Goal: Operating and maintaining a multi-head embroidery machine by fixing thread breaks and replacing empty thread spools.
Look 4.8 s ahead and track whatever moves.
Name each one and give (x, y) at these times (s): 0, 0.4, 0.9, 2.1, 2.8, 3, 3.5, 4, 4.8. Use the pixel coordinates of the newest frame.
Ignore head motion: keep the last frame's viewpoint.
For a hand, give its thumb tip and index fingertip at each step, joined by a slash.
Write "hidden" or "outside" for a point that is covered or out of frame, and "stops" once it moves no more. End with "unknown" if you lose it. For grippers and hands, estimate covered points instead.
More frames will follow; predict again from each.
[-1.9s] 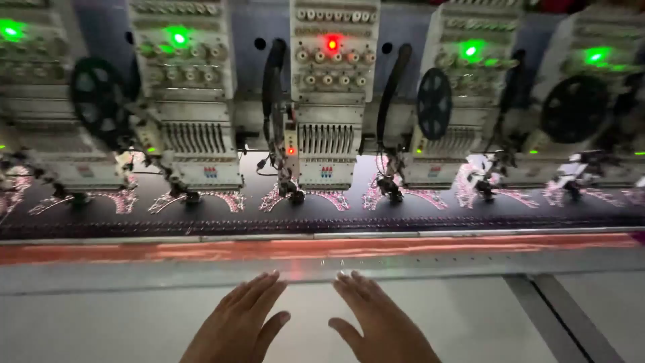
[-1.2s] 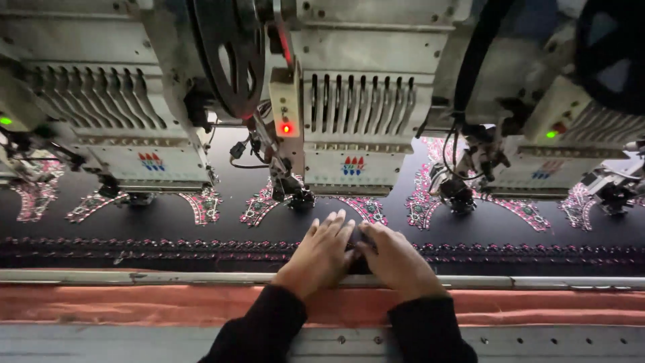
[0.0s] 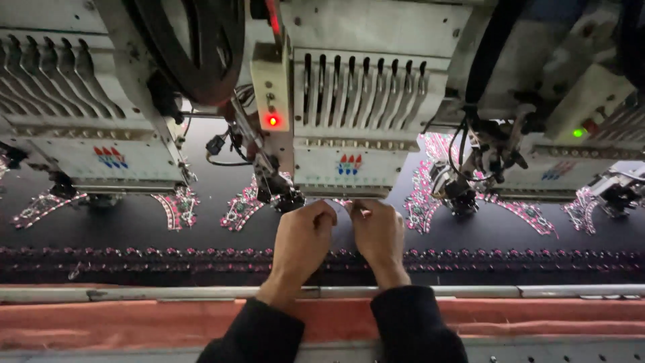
thin white embroidery thread: (342, 205) (337, 202) (334, 203) (352, 216) (352, 213) (347, 219) (355, 197) (345, 200) (338, 182)
left hand: (323, 215)/(335, 220) (323, 217)/(334, 226) (310, 202)/(324, 216) (352, 208)/(356, 206) (347, 218)/(348, 214) (352, 203)/(357, 210) (339, 218)/(355, 208) (333, 205)/(351, 208) (315, 161)/(328, 188)
right hand: (350, 204)/(349, 203) (346, 203)/(351, 204) (349, 212)/(353, 206) (353, 243)/(348, 245) (354, 212)/(355, 211) (349, 238)/(348, 242) (356, 185)/(352, 180) (364, 219)/(359, 225) (359, 181)/(350, 165)

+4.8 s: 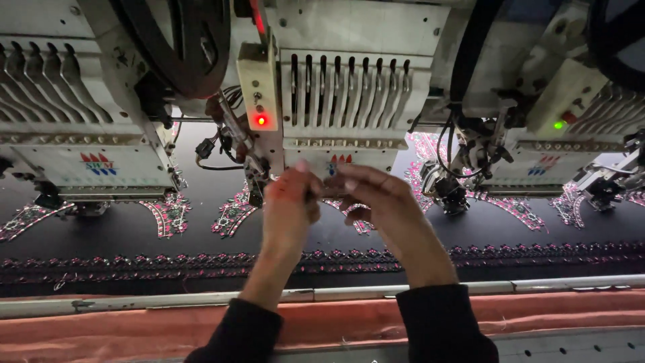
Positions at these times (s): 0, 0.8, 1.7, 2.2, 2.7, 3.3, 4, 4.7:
thin white embroidery thread: (328, 186) (337, 212) (345, 209) (353, 192) (352, 191) (365, 185) (349, 197) (350, 194)
left hand: (304, 165)/(317, 192) (339, 199)/(333, 223) (341, 213)/(339, 214) (342, 199)/(335, 205) (340, 200)/(330, 207) (274, 204)/(283, 218) (336, 208)/(334, 220) (336, 203)/(337, 206)
right hand: (349, 184)/(339, 168) (341, 229)/(337, 232) (351, 204)/(348, 198) (363, 180)/(360, 173) (365, 176)/(360, 171) (378, 177)/(376, 171) (366, 190)/(364, 185) (362, 187)/(357, 182)

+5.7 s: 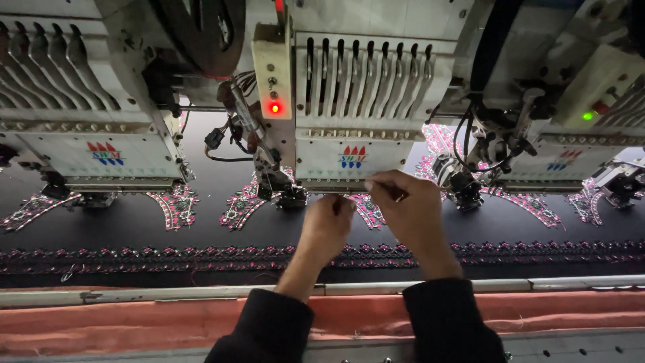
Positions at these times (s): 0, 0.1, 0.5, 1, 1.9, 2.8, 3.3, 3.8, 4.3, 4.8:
thin white embroidery thread: (360, 193) (360, 198) (361, 220) (351, 208) (339, 201) (346, 203) (341, 202) (349, 202) (347, 202) (340, 199)
left hand: (353, 204)/(349, 213) (353, 213)/(347, 221) (363, 240)/(357, 244) (351, 227)/(353, 232) (325, 205)/(321, 209) (324, 189)/(335, 191) (316, 205)/(315, 224) (334, 186)/(348, 179) (330, 180)/(335, 180) (316, 196)/(321, 203)
right hand: (373, 185)/(369, 180) (373, 198)/(364, 196) (359, 203)/(357, 200) (363, 212)/(359, 210) (365, 215)/(359, 214) (366, 219)/(361, 218) stops

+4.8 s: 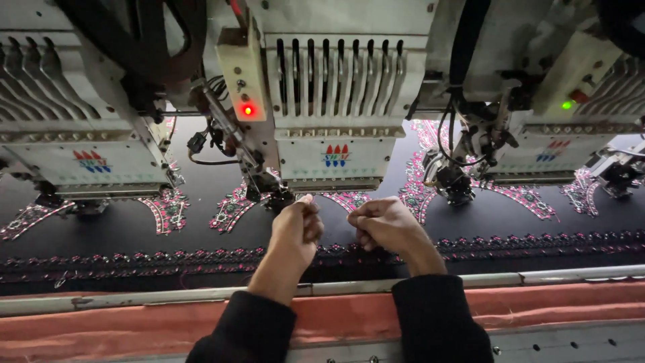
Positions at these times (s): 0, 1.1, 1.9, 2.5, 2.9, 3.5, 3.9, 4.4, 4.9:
thin white embroidery thread: (332, 201) (331, 200) (310, 211) (332, 202) (337, 202) (330, 200) stops
left hand: (308, 198)/(313, 205) (287, 210)/(297, 218) (294, 216)/(302, 221) (310, 190)/(324, 182) (321, 185)/(328, 180) (313, 208)/(290, 209) (322, 207)/(309, 206) (298, 180)/(311, 165) (300, 187)/(307, 176)

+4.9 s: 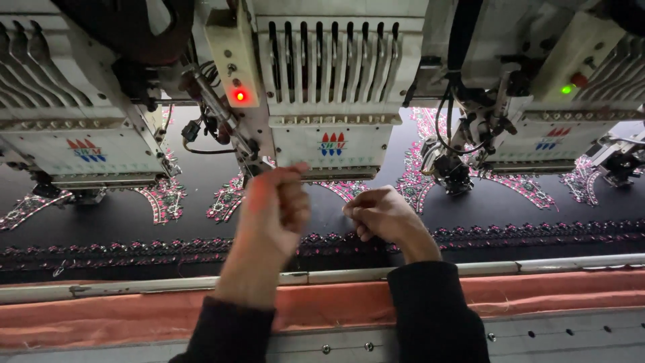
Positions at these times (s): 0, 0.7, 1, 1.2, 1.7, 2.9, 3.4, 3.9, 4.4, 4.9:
thin white embroidery thread: (322, 192) (299, 198) (297, 197) (327, 192) (330, 191) (320, 213) (325, 208) (342, 199) (324, 198) (323, 196)
left hand: (296, 176)/(302, 165) (265, 154)/(267, 162) (300, 207)/(296, 224) (311, 175)/(319, 196) (313, 180)/(327, 172) (324, 224)/(323, 234) (324, 207)/(320, 207) (330, 198)/(322, 213) (324, 216)/(329, 214) (331, 210)/(329, 209)
right hand: (352, 212)/(347, 211) (354, 213)/(347, 212) (350, 211)/(347, 212) (349, 212)/(346, 212) (350, 212)/(344, 210) (336, 225)/(321, 202) (332, 206)/(330, 202) (350, 199)/(353, 196) (349, 199)/(351, 195) (344, 200)/(346, 195)

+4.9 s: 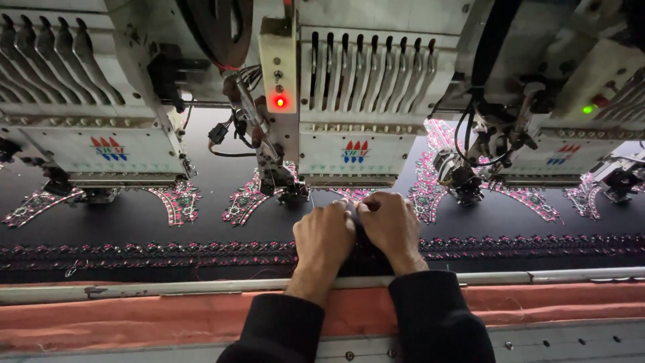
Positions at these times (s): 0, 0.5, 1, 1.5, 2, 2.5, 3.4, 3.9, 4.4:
left hand: (347, 216)/(343, 214) (345, 216)/(340, 217) (348, 217)/(342, 211) (346, 218)/(342, 210) (342, 214)/(345, 205) (343, 214)/(341, 211) (334, 201)/(332, 203) (322, 200)/(324, 197) (324, 201)/(326, 198)

